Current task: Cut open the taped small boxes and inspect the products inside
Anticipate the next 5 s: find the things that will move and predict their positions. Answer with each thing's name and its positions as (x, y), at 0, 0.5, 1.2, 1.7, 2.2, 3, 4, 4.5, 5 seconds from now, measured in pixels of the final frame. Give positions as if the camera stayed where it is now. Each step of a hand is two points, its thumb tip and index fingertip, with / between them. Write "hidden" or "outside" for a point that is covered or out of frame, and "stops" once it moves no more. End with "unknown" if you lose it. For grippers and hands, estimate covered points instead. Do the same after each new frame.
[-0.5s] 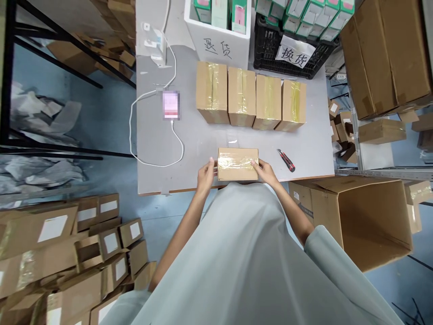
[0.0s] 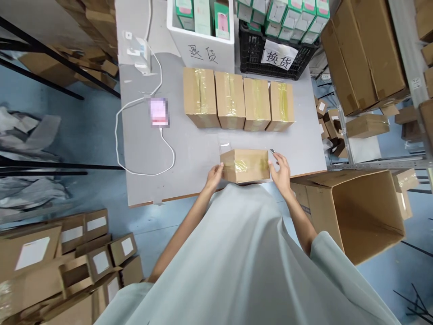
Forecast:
small taped cardboard box: (245, 166) (240, 164) (229, 164) (233, 165) (244, 163) (234, 160) (230, 165) stops
row of four taped cardboard boxes: (239, 100) (239, 100) (239, 100) (239, 100) (239, 100) (239, 100) (241, 102) (254, 104) (258, 100)
left hand: (224, 161)/(224, 166) (216, 165)/(214, 166) (205, 161)/(207, 165) (204, 162)/(207, 166) (220, 164)/(220, 167) (207, 161)/(208, 155) (197, 106)/(191, 102) (221, 104)/(210, 100) (227, 118)/(212, 110)
right hand: (267, 160)/(269, 153) (263, 158)/(259, 155) (250, 157)/(249, 159) (254, 158)/(250, 161) (268, 156)/(267, 156) (260, 161)/(260, 159) (271, 129)/(287, 130) unknown

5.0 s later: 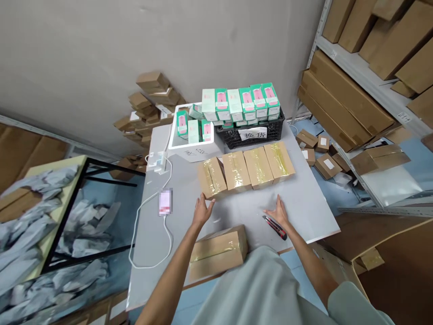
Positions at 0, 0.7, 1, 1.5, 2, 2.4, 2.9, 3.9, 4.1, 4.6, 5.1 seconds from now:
small taped cardboard box: (218, 254) (218, 254) (218, 254) (218, 254) (217, 252) (219, 250) (218, 249) (218, 249) (223, 248) (225, 249) (227, 248)
red and black utility knife: (275, 227) (268, 240) (261, 252) (224, 240) (209, 258) (207, 259) (205, 260) (239, 245) (250, 244) (253, 245) (257, 241)
left hand: (217, 198)/(206, 191) (208, 188)/(208, 183) (193, 242)/(194, 230) (178, 269)/(186, 251) (199, 269)/(202, 246) (204, 268)/(207, 244) (199, 270)/(205, 244) (199, 269)/(203, 243) (204, 266)/(204, 243) (217, 244)/(206, 233) (216, 243)/(205, 235)
right hand: (264, 210)/(275, 195) (265, 231)/(271, 233) (254, 246)/(264, 243) (226, 249)/(227, 236) (206, 264)/(209, 249) (202, 266)/(209, 250) (207, 262)/(205, 251) (238, 248)/(238, 244) (252, 243)/(248, 239) (259, 244)/(250, 240) (267, 239)/(253, 237)

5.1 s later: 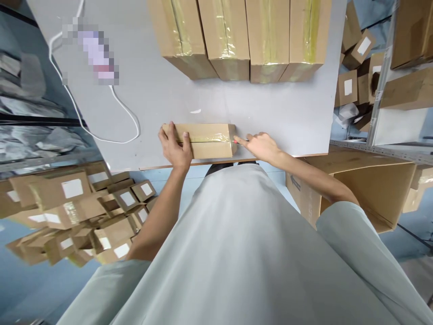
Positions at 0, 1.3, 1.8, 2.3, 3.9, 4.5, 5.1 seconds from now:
small taped cardboard box: (203, 142) (203, 142) (176, 145) (194, 132) (186, 133) (184, 135) (184, 130)
red and black utility knife: (242, 142) (246, 145) (222, 147) (222, 134) (156, 142) (164, 161) (212, 143)
left hand: (188, 132)/(171, 120) (183, 135)/(170, 121) (145, 133)/(145, 125) unknown
right hand: (253, 143)/(237, 138) (251, 143)/(245, 143) (205, 146)/(219, 152) (210, 134)/(219, 138) (154, 150)/(166, 144) (161, 172)/(175, 163) (204, 146)/(218, 134)

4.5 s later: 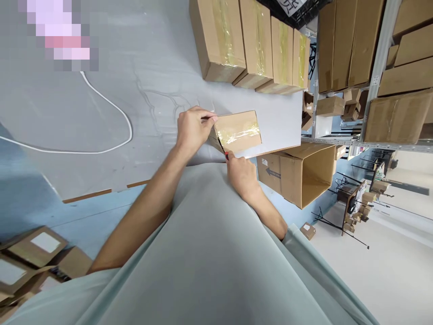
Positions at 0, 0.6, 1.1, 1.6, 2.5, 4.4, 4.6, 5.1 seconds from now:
small taped cardboard box: (237, 133) (236, 128) (235, 128) (235, 128) (237, 130) (224, 128) stops
red and black utility knife: (227, 155) (265, 137) (260, 128) (259, 129) (261, 141) (257, 118) (235, 127) (222, 133)
left hand: (214, 118)/(219, 120) (255, 133)/(255, 125) (253, 133)/(257, 123) (254, 132)/(255, 123) (255, 133)/(259, 125) (211, 137)/(194, 116) (212, 138)/(199, 119) (213, 138)/(203, 118)
right hand: (232, 163)/(231, 157) (265, 139)/(265, 131) (260, 131)/(259, 123) (259, 134)/(259, 126) (263, 143)/(261, 140) (254, 121)/(249, 118) (235, 128)/(231, 125) (215, 136)/(220, 133)

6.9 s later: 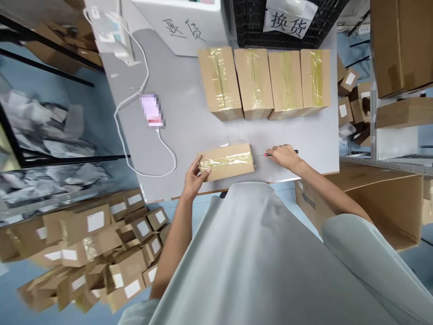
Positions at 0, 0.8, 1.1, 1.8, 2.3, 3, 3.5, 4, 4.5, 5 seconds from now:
red and black utility knife: (279, 153) (244, 158) (232, 153) (202, 184) (190, 186) (193, 188) (207, 198) (244, 174) (250, 163) (245, 158)
right hand: (268, 156)/(269, 156) (245, 157)/(247, 147) (240, 150)/(247, 141) (218, 180)/(221, 165) (209, 182)/(211, 167) (213, 187)/(216, 173) (224, 201)/(225, 187) (252, 173)/(255, 157) (254, 164)/(253, 152) (252, 164)/(253, 149)

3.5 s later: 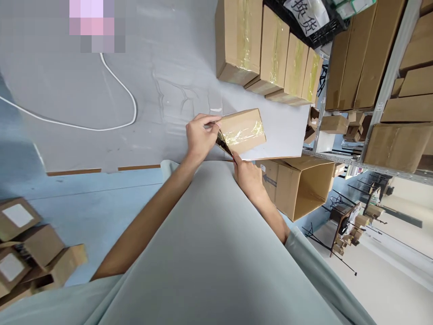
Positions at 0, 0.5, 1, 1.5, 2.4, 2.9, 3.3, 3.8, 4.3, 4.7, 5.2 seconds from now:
small taped cardboard box: (241, 132) (242, 126) (240, 123) (238, 125) (241, 127) (240, 127) (241, 128) (240, 122) (243, 128) (227, 134) (213, 137)
red and black utility knife: (233, 156) (275, 137) (275, 130) (272, 125) (264, 154) (271, 139) (272, 137) (276, 138) (283, 140) (272, 131) (270, 136)
left hand: (219, 125)/(222, 119) (225, 111)/(222, 106) (260, 126)/(258, 121) (257, 125)/(258, 120) (260, 126)/(261, 126) (261, 128)/(261, 123) (261, 128)/(261, 122) (258, 124)/(258, 119) (237, 133)/(218, 113) (219, 139)/(195, 129) (184, 134)/(169, 125)
right hand: (238, 165)/(233, 153) (268, 141)/(267, 129) (265, 135)/(261, 124) (263, 134)/(262, 122) (261, 160)/(260, 155) (265, 146)/(266, 135) (267, 146)/(264, 134) (265, 136)/(260, 129) (273, 132)/(267, 136) (266, 138)/(269, 132) (244, 125)/(235, 127)

